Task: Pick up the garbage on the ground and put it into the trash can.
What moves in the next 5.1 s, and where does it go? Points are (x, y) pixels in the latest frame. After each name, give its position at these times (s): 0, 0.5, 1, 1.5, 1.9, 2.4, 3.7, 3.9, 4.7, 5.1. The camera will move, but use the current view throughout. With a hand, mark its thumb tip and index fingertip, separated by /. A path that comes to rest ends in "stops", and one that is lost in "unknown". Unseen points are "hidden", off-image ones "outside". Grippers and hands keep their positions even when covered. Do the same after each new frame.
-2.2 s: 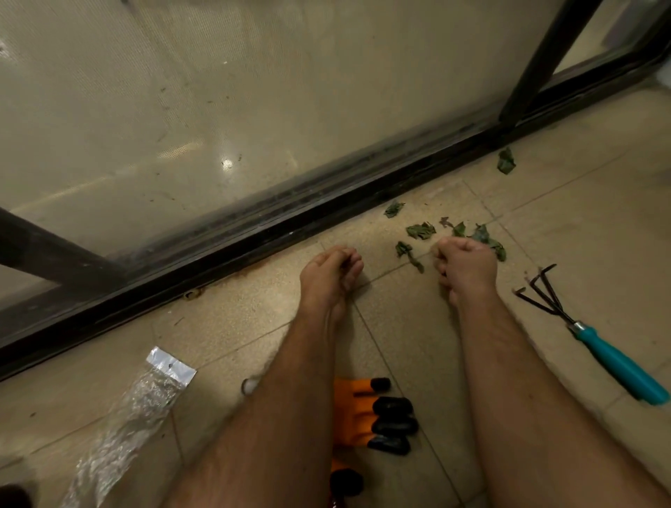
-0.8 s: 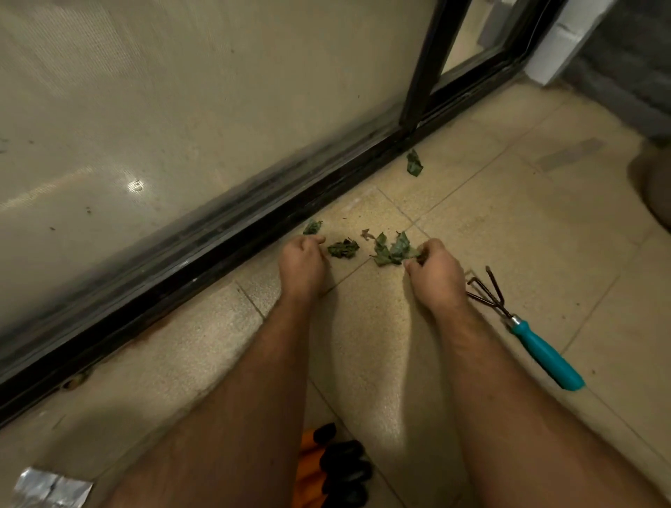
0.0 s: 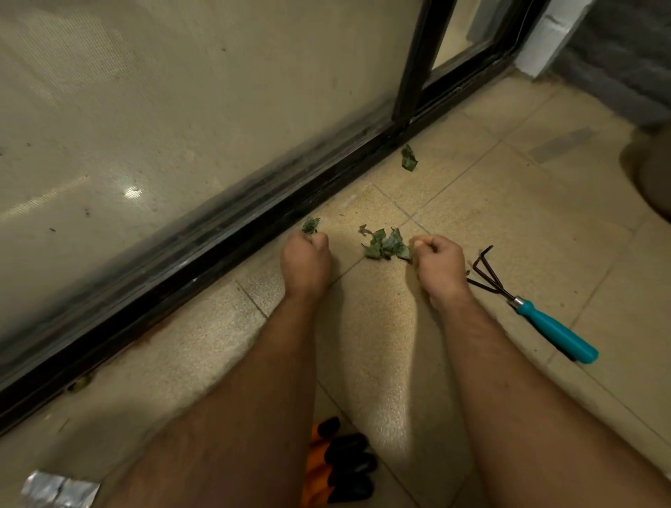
bunch of green leaves: (391, 244) (391, 244) (401, 253) (388, 233) (369, 237) (410, 272) (423, 172) (458, 166) outside hidden
left hand: (318, 234)/(321, 242) (385, 232)/(363, 245) (360, 241)/(357, 247) (288, 241)/(298, 244) (311, 229)/(299, 205) (339, 225)/(346, 241) (372, 181)/(386, 179) (356, 208)/(375, 200) (577, 97)/(653, 128) unknown
right hand: (418, 246)/(409, 241) (419, 260)/(417, 267) (403, 235)/(422, 233) (382, 239)/(380, 231) (363, 234)/(363, 235) (400, 245)/(406, 254) (429, 146)/(423, 156) (413, 153)/(423, 147) outside unknown

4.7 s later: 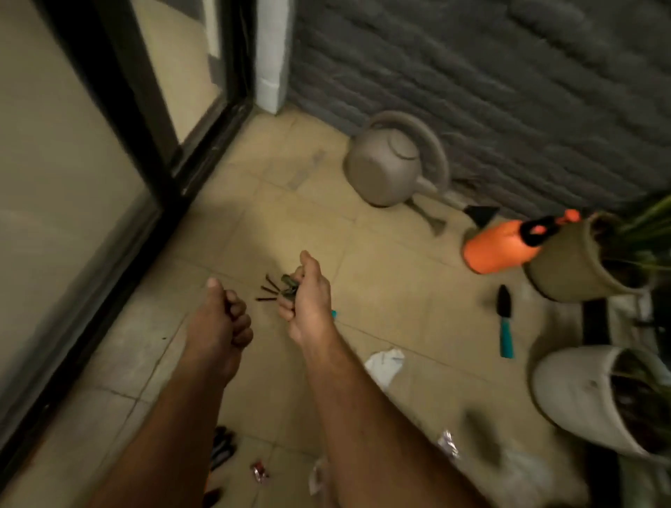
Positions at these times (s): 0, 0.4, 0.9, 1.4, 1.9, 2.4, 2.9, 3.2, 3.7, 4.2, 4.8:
bunch of green leaves: (289, 289) outside hidden hidden hidden hidden hidden hidden hidden hidden hidden
left hand: (212, 277)/(232, 299) (645, 273)/outside unknown
right hand: (300, 257)/(294, 280) outside unknown

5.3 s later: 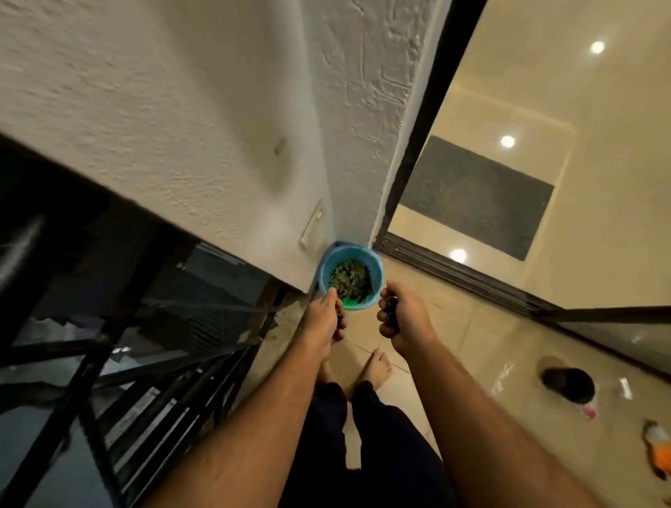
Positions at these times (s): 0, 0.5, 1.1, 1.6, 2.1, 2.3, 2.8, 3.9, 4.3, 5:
bunch of green leaves: (391, 311) (373, 299) (355, 280) (355, 280) (355, 280) (355, 280) hidden hidden hidden hidden
small clear plastic wrapper: (503, 376) (503, 376) (503, 376) (503, 376) (503, 376) (503, 376) (503, 376) (503, 376) (503, 376) (598, 354)
left hand: (331, 290)/(340, 306) (345, 275)/(352, 286) (333, 259)/(336, 270) (361, 261)/(357, 266) (466, 374)/(455, 368) (552, 477)/(534, 457) outside (536, 403)/(534, 384) (504, 390)/(508, 368) (600, 355)/(601, 359)
right hand: (388, 285)/(384, 297) (375, 280)/(372, 284) (374, 266)/(360, 270) (390, 272)/(376, 274) (512, 423)/(504, 431) outside outside (576, 424)/(574, 424) (574, 420)/(575, 420) (585, 387)/(598, 385)

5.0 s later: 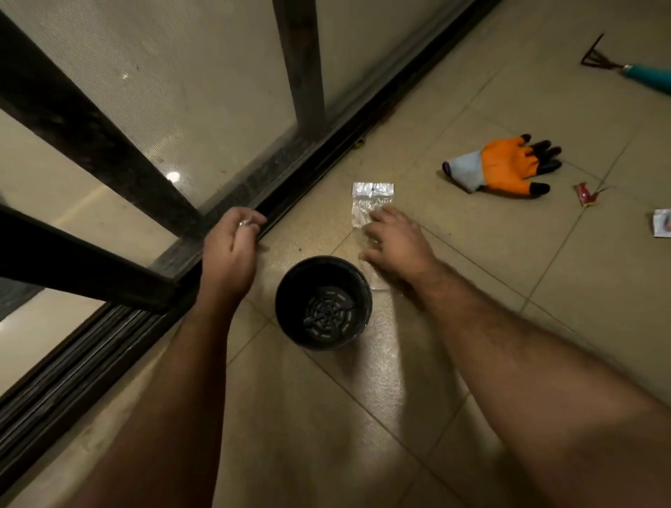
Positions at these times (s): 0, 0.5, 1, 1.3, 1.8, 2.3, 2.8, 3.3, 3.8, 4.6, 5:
long clear plastic sleeve with silver top: (372, 207) (491, 184) (556, 260) (582, 257) hidden hidden hidden hidden hidden hidden hidden
pink candy wrapper: (413, 270) (413, 270) (450, 259) (472, 254) hidden hidden hidden hidden hidden hidden hidden
small blue and white wrapper: outside outside outside outside outside outside (613, 213) hidden hidden hidden hidden
white printed sachet: (662, 222) (662, 222) (662, 222) (662, 222) (662, 222) (662, 222) (662, 222) (662, 222) (657, 223) (637, 229) outside
left hand: (251, 219)/(267, 219) (431, 202)/(431, 201) (438, 262)/(430, 252) (469, 256)/(458, 262) (569, 256)/(556, 283) (546, 260)/(540, 280) (509, 215)/(519, 225) (642, 158)/(636, 179) (636, 195)/(604, 166) (640, 174)/(636, 180) outside
right hand: (359, 254)/(362, 228) (548, 171)/(529, 162) (535, 261)/(542, 262) (572, 264)/(566, 252) outside outside (610, 222)/(612, 216) (616, 177)/(604, 182) outside (653, 235)/outside outside

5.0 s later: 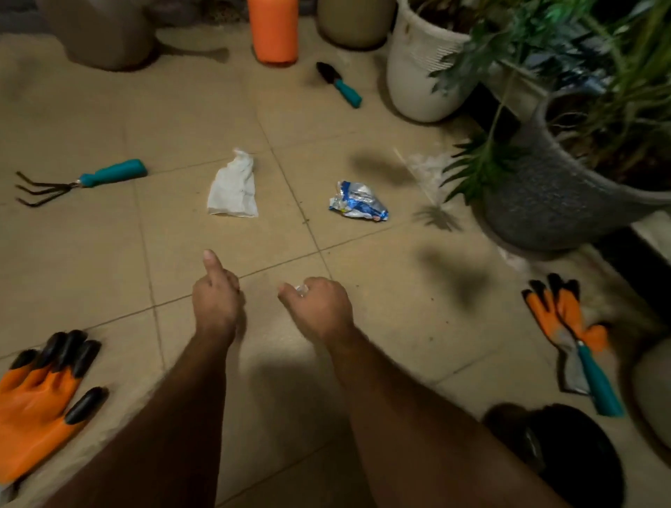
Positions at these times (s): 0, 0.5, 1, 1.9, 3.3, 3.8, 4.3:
white printed sachet: (301, 290) (433, 275) (427, 253) hidden hidden hidden hidden
blue and silver foil packet: (359, 202) (359, 202) (359, 202) (322, 243) (231, 200) (203, 179) outside
white tissue: (234, 186) (234, 186) (234, 186) (234, 186) (230, 180) (191, 171) outside
left hand: (206, 252)/(239, 287) (350, 254)/(361, 265) (313, 243)/(324, 249) (249, 264)/(259, 272) (130, 231)/(136, 235) (105, 206)/(121, 213) outside
right hand: (285, 285)/(299, 300) (422, 284)/(434, 292) (421, 259)/(426, 246) (321, 243)/(327, 249) (228, 206)/(229, 185) (200, 179)/(205, 186) outside

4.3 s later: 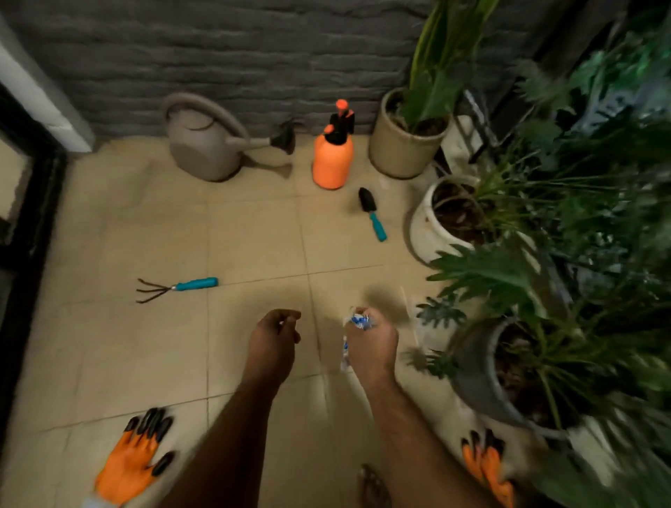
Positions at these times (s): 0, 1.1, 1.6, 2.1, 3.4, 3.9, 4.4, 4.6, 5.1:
blue and silver foil packet: (360, 322) (258, 150) (170, 63) (133, 109) (194, 132) (266, 94) (335, 98) (289, 49) outside
clear plastic strip: (143, 184) (143, 184) (143, 184) (143, 184) (165, 148) hidden hidden hidden hidden
left hand: (287, 312)/(296, 307) (193, 164)/(202, 188) (110, 107)/(123, 113) (95, 120)/(94, 111) (173, 149)/(170, 148) (252, 85)/(264, 102) (349, 40)/(323, 91) (333, 19)/(303, 34) outside
right hand: (353, 328)/(348, 328) (247, 165)/(256, 177) (164, 88)/(174, 90) (125, 120)/(143, 119) (201, 136)/(209, 138) (285, 117)/(288, 109) (350, 134)/(357, 117) (320, 102)/(328, 82) outside

